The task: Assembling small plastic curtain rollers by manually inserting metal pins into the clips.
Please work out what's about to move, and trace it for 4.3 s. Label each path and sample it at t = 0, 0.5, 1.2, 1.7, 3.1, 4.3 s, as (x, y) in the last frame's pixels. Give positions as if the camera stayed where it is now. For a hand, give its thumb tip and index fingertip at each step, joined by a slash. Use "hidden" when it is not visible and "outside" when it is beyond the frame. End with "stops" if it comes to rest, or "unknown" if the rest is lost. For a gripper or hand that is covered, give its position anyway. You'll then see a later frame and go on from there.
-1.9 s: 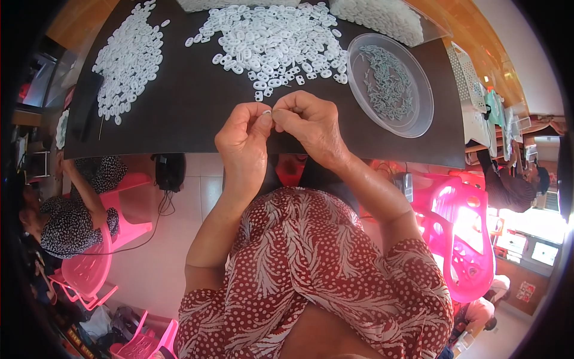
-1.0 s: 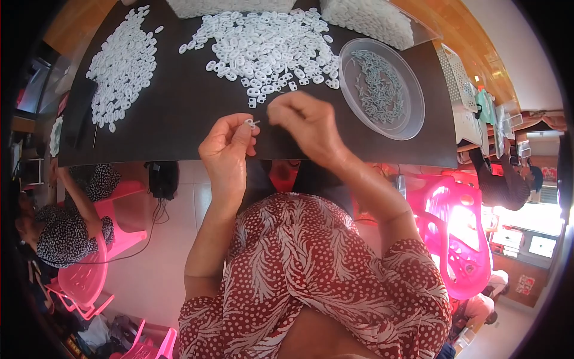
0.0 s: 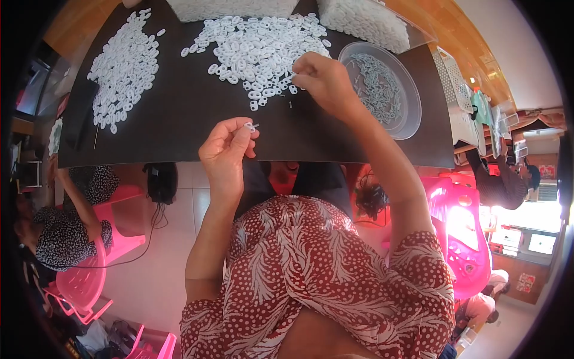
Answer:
white plastic two-hole insert: (249, 127) (258, 118) (259, 125) (260, 128) (256, 131) (256, 133)
small metal pin: (257, 126) (265, 117) (265, 121) (266, 124) (260, 127) hidden
white oval plastic shell: (294, 75) (271, 118) (273, 119) (271, 117) (264, 120) (259, 127)
left hand: (247, 127)/(250, 121) (253, 119)/(258, 114) (254, 124)/(258, 119) (261, 131)/(257, 119) stops
right hand: (296, 78)/(299, 72) (278, 117)/(269, 114) (277, 116)/(267, 109) (279, 114)/(273, 108) (272, 121)/(266, 112) (270, 131)/(262, 121)

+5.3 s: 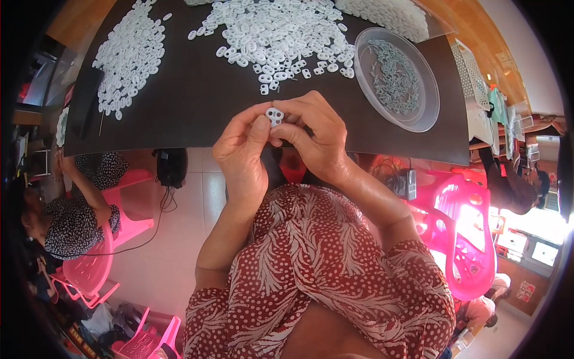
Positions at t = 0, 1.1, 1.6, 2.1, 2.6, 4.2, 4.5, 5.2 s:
white plastic two-hole insert: (274, 122) (268, 133) (269, 137) (268, 136) (284, 112) hidden hidden hidden
white oval plastic shell: (274, 114) (268, 126) (269, 132) (268, 133) (286, 109) hidden hidden hidden
white plastic two-hole insert: (265, 89) (265, 89) (265, 89) (265, 89) (265, 89) (257, 110) (254, 115) (263, 110)
small metal pin: (278, 90) (278, 90) (278, 90) (278, 90) (278, 90) hidden hidden (271, 111)
left hand: (263, 116)/(268, 105) (254, 131)/(258, 118) (255, 139)/(260, 126) (255, 139)/(259, 129) (262, 116)/(266, 103) (251, 108)/(252, 106) (253, 114)/(251, 104) (262, 109)/(264, 105)
right hand: (281, 128)/(279, 105) (268, 142)/(272, 116) (265, 141)/(275, 121) (263, 141)/(272, 123) (291, 114)/(294, 104) (280, 91)/(288, 90) (290, 92)/(295, 93) (278, 116)/(277, 108)

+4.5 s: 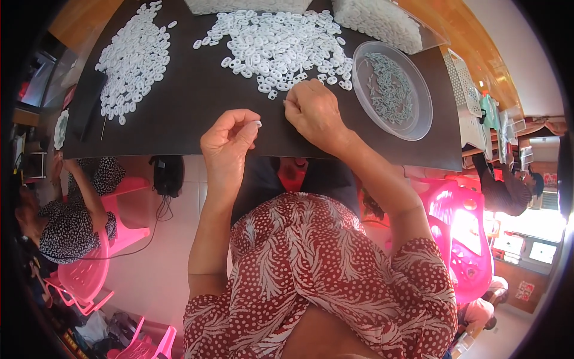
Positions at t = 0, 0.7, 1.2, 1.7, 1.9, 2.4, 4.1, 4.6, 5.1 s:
white plastic two-hole insert: (257, 124) (267, 120) (269, 122) (265, 127) (266, 129) (267, 130) (247, 122) (252, 121) (255, 125)
small metal pin: hidden (275, 121) (275, 122) (273, 126) (272, 129) (270, 129) (254, 119) (258, 117) (260, 121)
white oval plastic shell: (265, 88) (265, 88) (265, 88) (265, 88) (265, 88) (265, 88) hidden (261, 109) (265, 115)
left hand: (257, 123)/(256, 114) (266, 118)/(268, 115) (264, 122)/(266, 115) (266, 128)/(268, 121) (267, 129)/(267, 121) (269, 132)/(266, 124) (248, 123)/(247, 112) (250, 122)/(252, 113) (253, 125)/(255, 116)
right hand: (292, 103)/(296, 103) (281, 126)/(280, 118) (281, 127)/(280, 117) (279, 130)/(278, 119) (278, 132)/(277, 121) (275, 133)/(275, 124) (265, 90)/(268, 89) (269, 110)/(264, 101) (272, 117)/(266, 109)

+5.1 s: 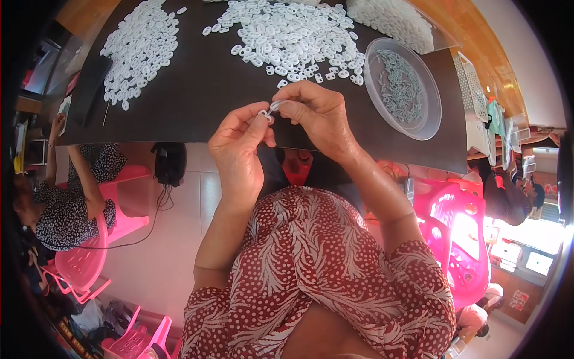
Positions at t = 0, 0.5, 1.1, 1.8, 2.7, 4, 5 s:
white plastic two-hole insert: (265, 115) (270, 120) (267, 120) (265, 120) (273, 123) (278, 129) (274, 134)
white oval plastic shell: (275, 105) (276, 109) (276, 110) (271, 113) (273, 117) (278, 123) (273, 127)
left hand: (262, 115)/(264, 106) (265, 119)/(267, 109) (266, 121)/(264, 111) (264, 121)/(265, 114) (267, 119)/(268, 107) (266, 127)/(268, 117) (259, 131)/(264, 121)
right hand: (282, 108)/(276, 100) (282, 109)/(276, 102) (283, 109)/(276, 100) (280, 114)/(275, 105) (282, 131)/(275, 111) (280, 136)/(282, 110) (277, 138)/(278, 114)

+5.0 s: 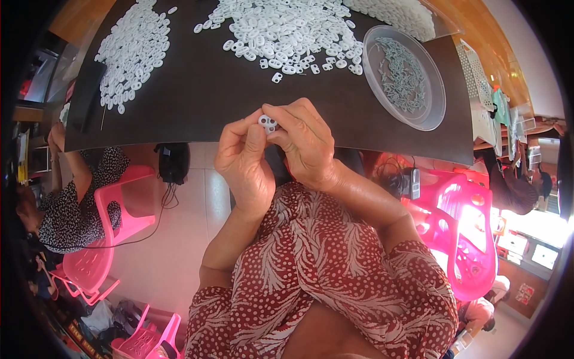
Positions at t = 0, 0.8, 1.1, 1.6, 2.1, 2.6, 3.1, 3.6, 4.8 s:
white plastic two-hole insert: (268, 128) (264, 127) (266, 126) (266, 131) (263, 137) (262, 140) (267, 141) (266, 139) (262, 138)
white oval plastic shell: (266, 121) (263, 120) (266, 118) (266, 123) (264, 132) (262, 134) (265, 133) (263, 131) (261, 132)
left hand: (253, 126)/(258, 116) (246, 124)/(252, 117) (250, 123)/(255, 107) (255, 134)/(253, 117) (257, 141)/(255, 126) (254, 145)/(253, 127) (261, 142)/(259, 124) (257, 140)/(256, 123) (249, 141)/(250, 124)
right hand: (272, 132)/(271, 108) (268, 134)/(269, 107) (269, 133)/(271, 106) (267, 138)/(270, 111) (265, 144)/(267, 119) (267, 143)/(266, 120) (280, 133)/(270, 122) (276, 132)/(268, 123) (269, 145)/(265, 123)

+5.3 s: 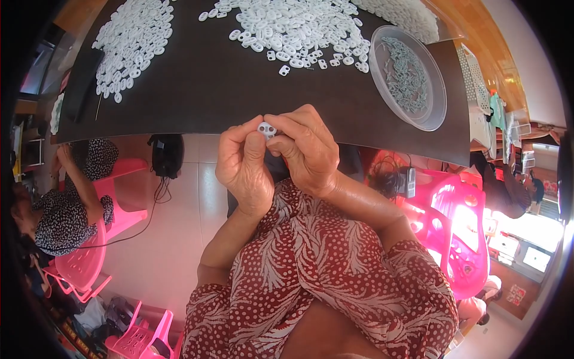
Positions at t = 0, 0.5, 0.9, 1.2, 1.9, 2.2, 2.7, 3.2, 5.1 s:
left hand: (254, 136)/(257, 123) (255, 139)/(259, 125) (251, 141)/(252, 127) (253, 142)/(254, 129) (255, 138)/(259, 128) (257, 131)/(264, 115) (265, 96)/(265, 84) (279, 74)/(276, 73) unknown
right hand: (270, 140)/(273, 118) (271, 137)/(273, 119) (263, 146)/(268, 122) (263, 145)/(271, 124) (264, 139)/(272, 124) (277, 132)/(282, 116) outside (379, 3)/outside (306, 94)/(308, 89)

